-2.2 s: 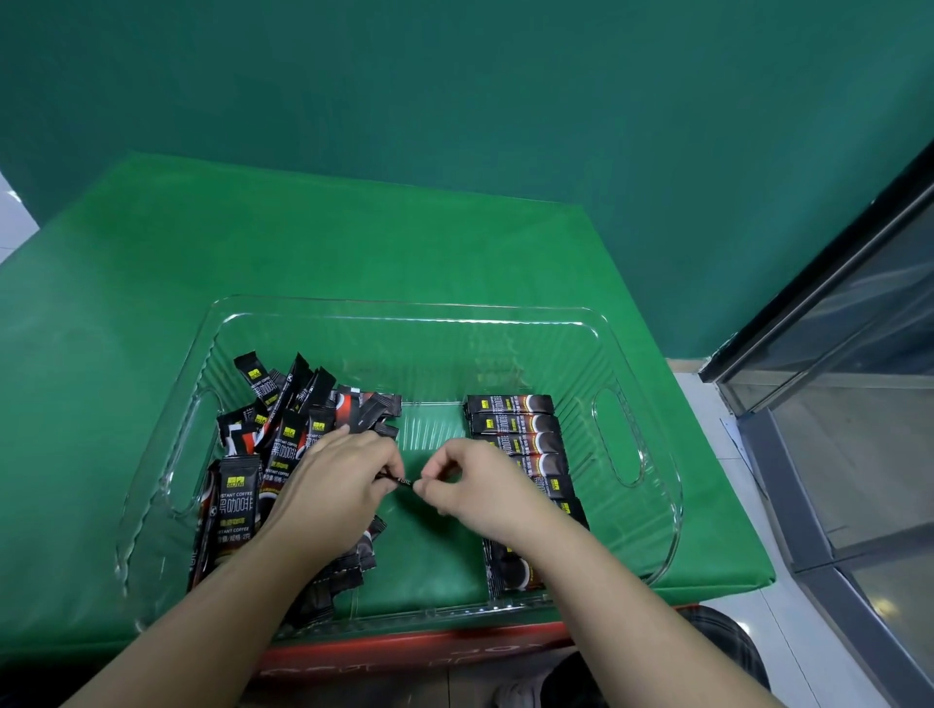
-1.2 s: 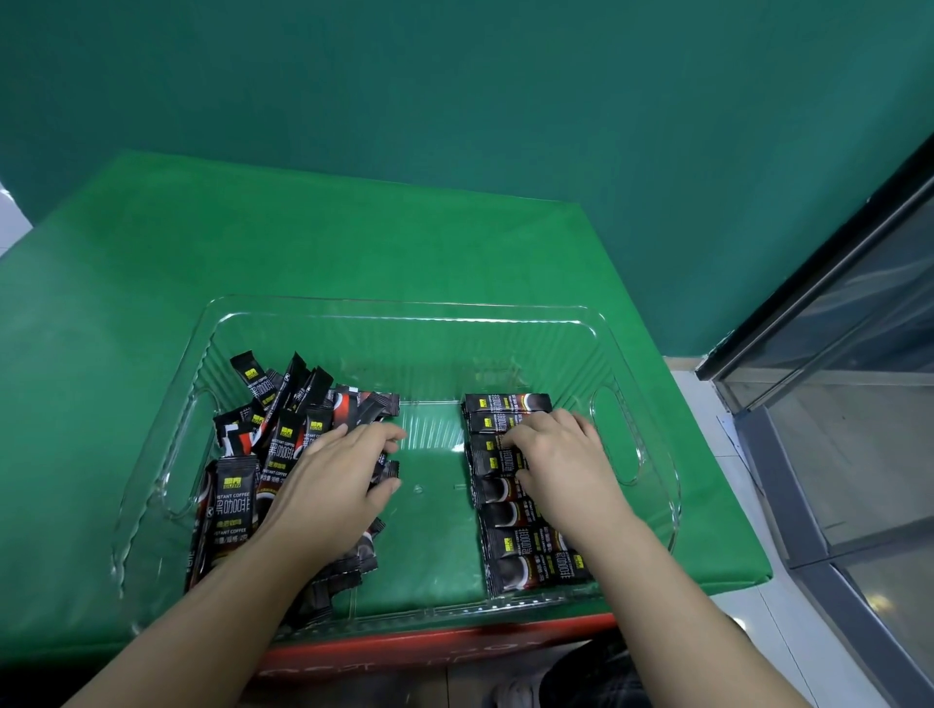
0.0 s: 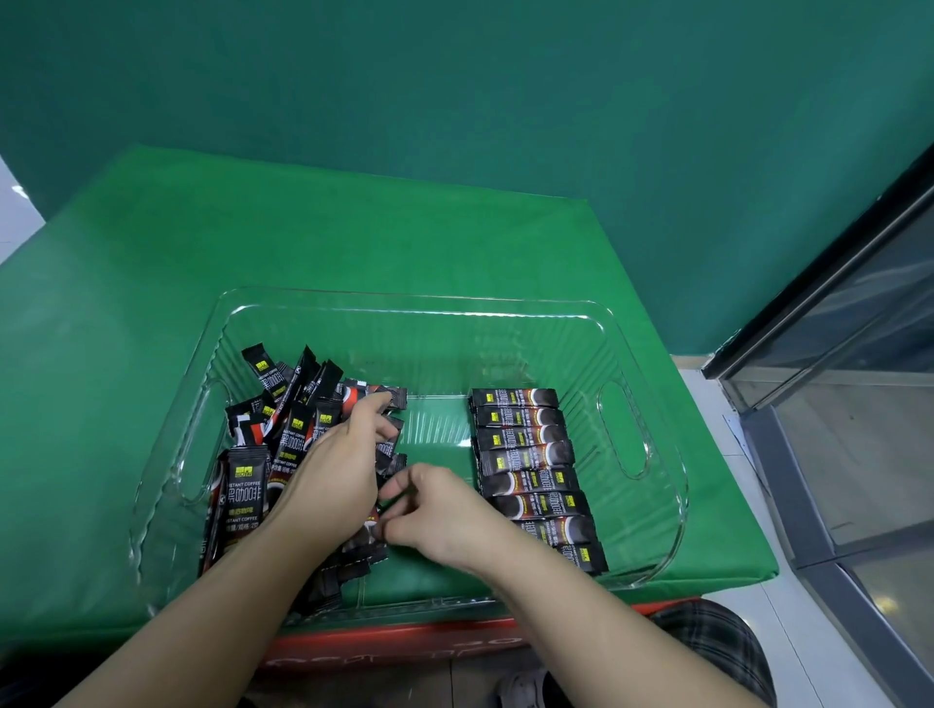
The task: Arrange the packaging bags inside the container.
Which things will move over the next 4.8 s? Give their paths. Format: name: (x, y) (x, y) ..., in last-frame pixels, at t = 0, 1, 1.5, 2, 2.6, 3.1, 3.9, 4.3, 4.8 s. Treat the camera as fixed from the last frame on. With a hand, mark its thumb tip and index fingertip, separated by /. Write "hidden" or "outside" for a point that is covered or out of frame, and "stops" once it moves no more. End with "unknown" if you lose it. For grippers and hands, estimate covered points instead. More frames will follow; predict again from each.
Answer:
black coffee sachet: (374, 521) (518, 479) (520, 482) (517, 469) (522, 482) stops
black coffee sachet: hidden hidden hidden hidden hidden hidden (380, 535) (477, 505) (523, 511)
right hand: (379, 531)/(376, 501) (545, 468)/(517, 430) (548, 473)/(525, 436) (555, 473)/(526, 426) (530, 476)/(500, 446) (508, 498)/(467, 458) (392, 539)/(400, 520) (531, 480)/(510, 495) (533, 502)/(492, 466)

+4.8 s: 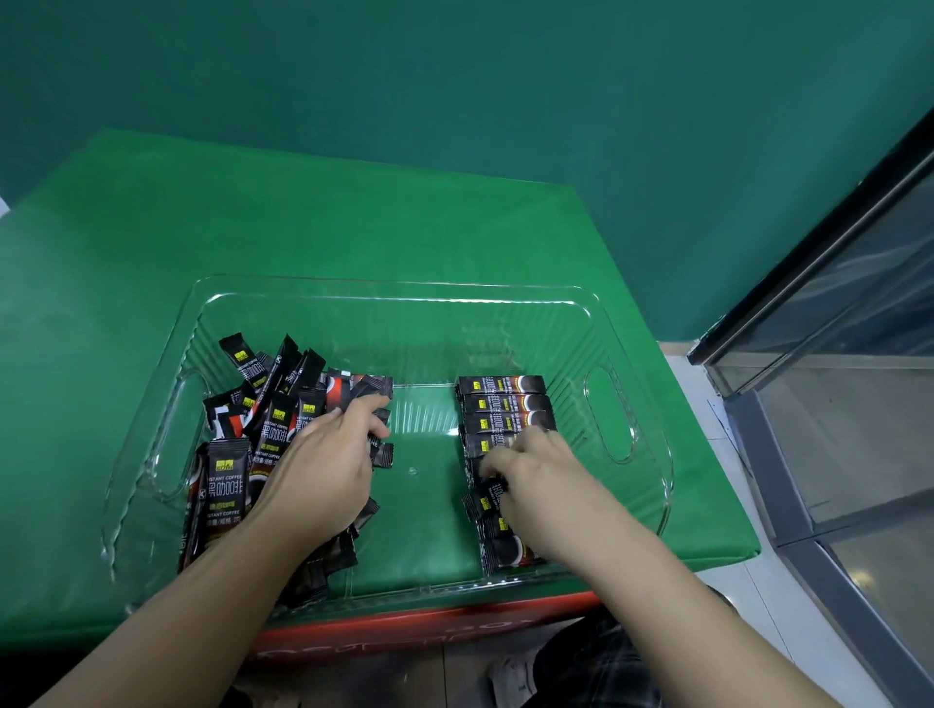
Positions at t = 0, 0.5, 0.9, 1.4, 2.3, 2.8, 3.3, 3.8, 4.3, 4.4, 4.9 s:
black coffee sachet: hidden hidden hidden hidden (408, 506) (486, 503) (494, 515) (510, 519) (519, 520) stops
left hand: (356, 440)/(382, 389) (358, 440)/(382, 389) (360, 439)/(380, 389) (335, 451)/(376, 382) (356, 429)/(384, 395) (363, 430)/(391, 403) (366, 434)/(390, 405) stops
right hand: (521, 488)/(480, 454) (511, 528)/(457, 477) (507, 513)/(467, 457) (424, 528)/(423, 497) (452, 469)/(444, 453) (534, 457)/(511, 463) (485, 510)/(434, 487) (463, 524)/(424, 503) (499, 514)/(452, 494) (517, 499)/(471, 485) (512, 520)/(445, 504)

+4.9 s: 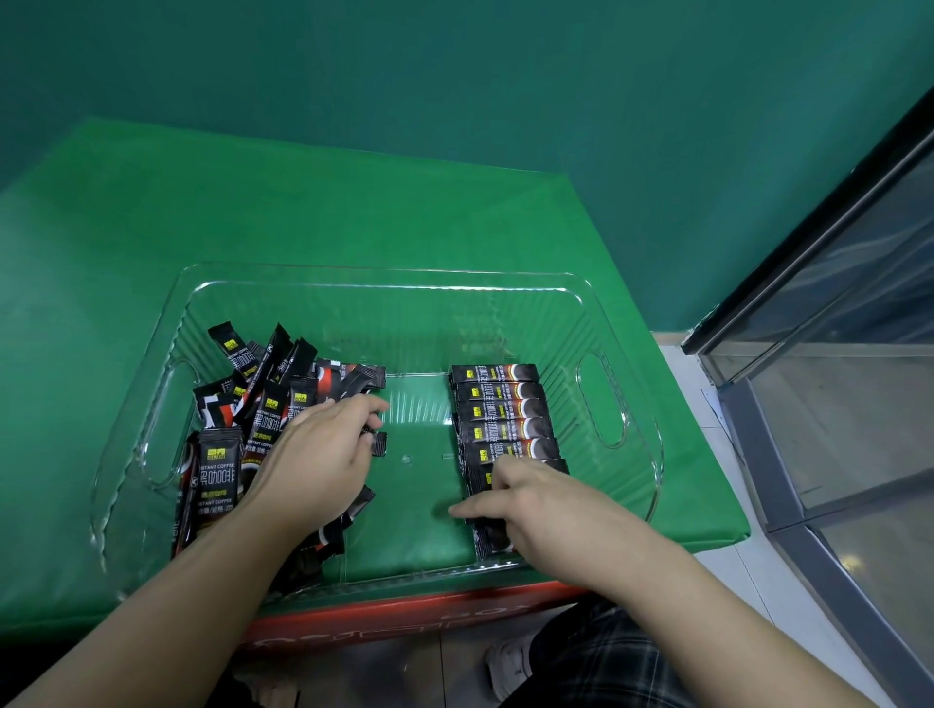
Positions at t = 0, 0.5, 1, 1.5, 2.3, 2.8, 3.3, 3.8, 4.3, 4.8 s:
black coffee sachet: hidden hidden (310, 561) (403, 475) (400, 477) (405, 459) (455, 408) (510, 478) (522, 533) (522, 534)
left hand: (364, 425)/(382, 393) (347, 422)/(381, 388) (350, 397)/(361, 366) (374, 407)/(388, 422) (357, 424)/(403, 426) (355, 420)/(395, 413) (379, 416)/(395, 385) stops
right hand: (504, 505)/(438, 491) (427, 535)/(406, 517) (297, 568)/(321, 571) (440, 469)/(440, 482) (442, 466)/(396, 443) (451, 479)/(373, 464) (431, 404)/(418, 397) (471, 480)/(460, 424) (499, 517)/(480, 481) (495, 518)/(456, 526)

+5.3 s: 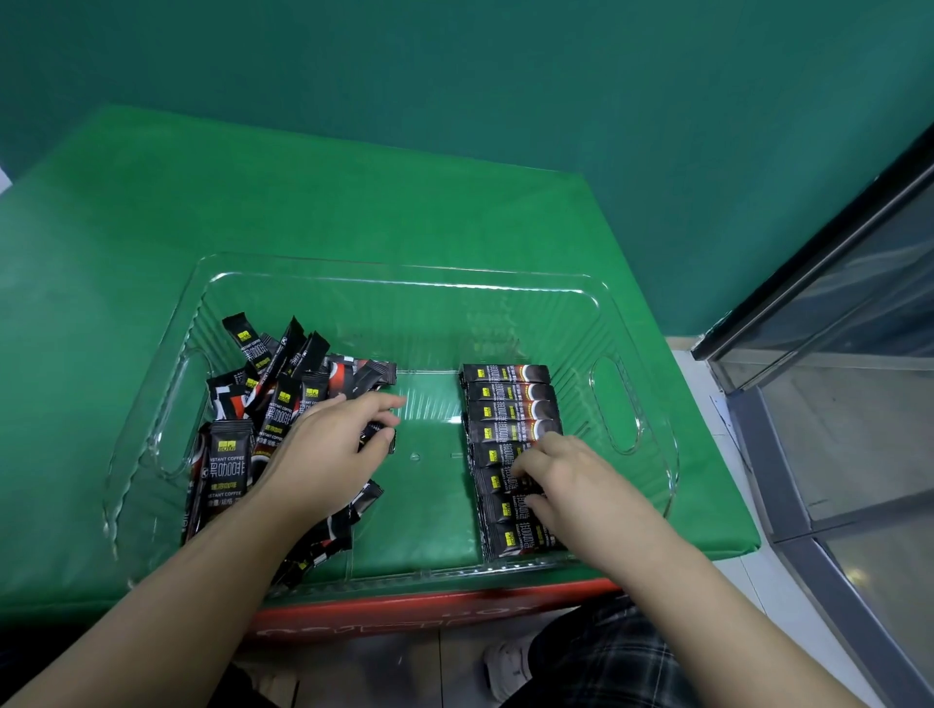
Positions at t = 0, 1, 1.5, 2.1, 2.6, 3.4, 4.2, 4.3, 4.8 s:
left hand: (388, 416)/(403, 381) (394, 433)/(417, 410) (395, 438)/(420, 419) (385, 475)/(402, 445) (386, 453)/(377, 427) (391, 434)/(372, 419) (416, 527)/(385, 462) (405, 562)/(384, 462) (389, 517)/(365, 488)
right hand: (521, 487)/(503, 457) (486, 470)/(446, 442) (486, 449)/(457, 429) (480, 412)/(465, 398) (472, 391)/(447, 370) (448, 449)/(424, 418) (450, 450)/(422, 419) (451, 450)/(421, 419) (392, 490)/(385, 445)

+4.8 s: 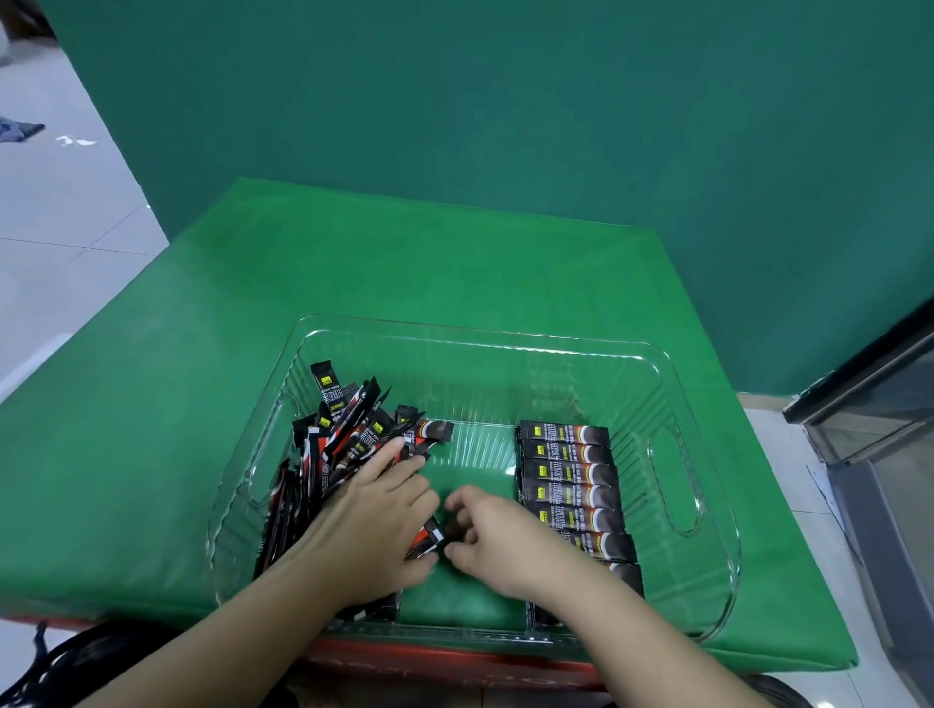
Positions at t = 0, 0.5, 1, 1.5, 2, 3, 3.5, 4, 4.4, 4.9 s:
black coffee sachet: hidden hidden hidden (425, 437) (429, 454) (459, 443) (460, 464) (470, 449) (466, 452) (464, 453)
black and red coffee sachet: (417, 431) (417, 431) (417, 431) (427, 428) (436, 432) (451, 440) (455, 441) (468, 427) stops
left hand: (438, 568)/(418, 534) (427, 543)/(410, 518) (434, 550)/(409, 519) (406, 530)/(409, 480) (403, 535)/(389, 475) (406, 524)/(396, 488) stops
right hand: (442, 541)/(439, 494) (431, 533)/(432, 494) (456, 489)/(447, 456) (426, 446)/(424, 419) (429, 466)/(442, 448) (465, 443)/(465, 426) (448, 463)/(444, 437) (491, 465)/(467, 452) (492, 476)/(467, 444) (493, 472)/(465, 439)

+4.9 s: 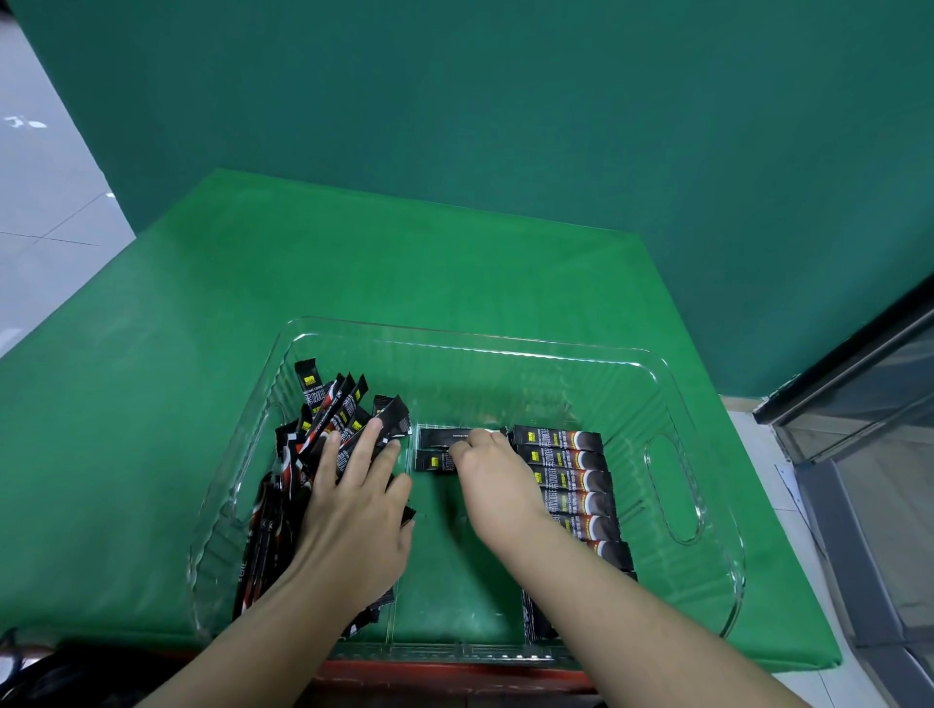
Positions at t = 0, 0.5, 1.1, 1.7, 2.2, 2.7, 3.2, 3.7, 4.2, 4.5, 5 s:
black and red coffee sachet: (381, 426) (381, 426) (381, 426) (382, 430) (426, 437) (455, 484) stops
black coffee sachet: hidden hidden hidden hidden (382, 428) (382, 428) (382, 428) (381, 431) (384, 440) (446, 441) (460, 488)
left hand: (400, 534)/(388, 499) (398, 534)/(389, 501) (398, 535)/(387, 500) (400, 534)/(387, 499) (401, 533)/(388, 501) (400, 538)/(389, 502) (399, 537)/(390, 505) (398, 537)/(390, 506) (400, 545)/(395, 514) (397, 549)/(392, 522) (371, 545)/(389, 497)
right hand: (487, 480)/(458, 446) (486, 476)/(458, 440) (483, 475)/(457, 439) (408, 429)/(381, 393) (456, 428)/(457, 432) (456, 489)/(450, 458) (465, 478)/(453, 458) (400, 423)/(396, 401) (396, 416)/(390, 416) (471, 417)/(456, 404) (504, 474)/(492, 471)

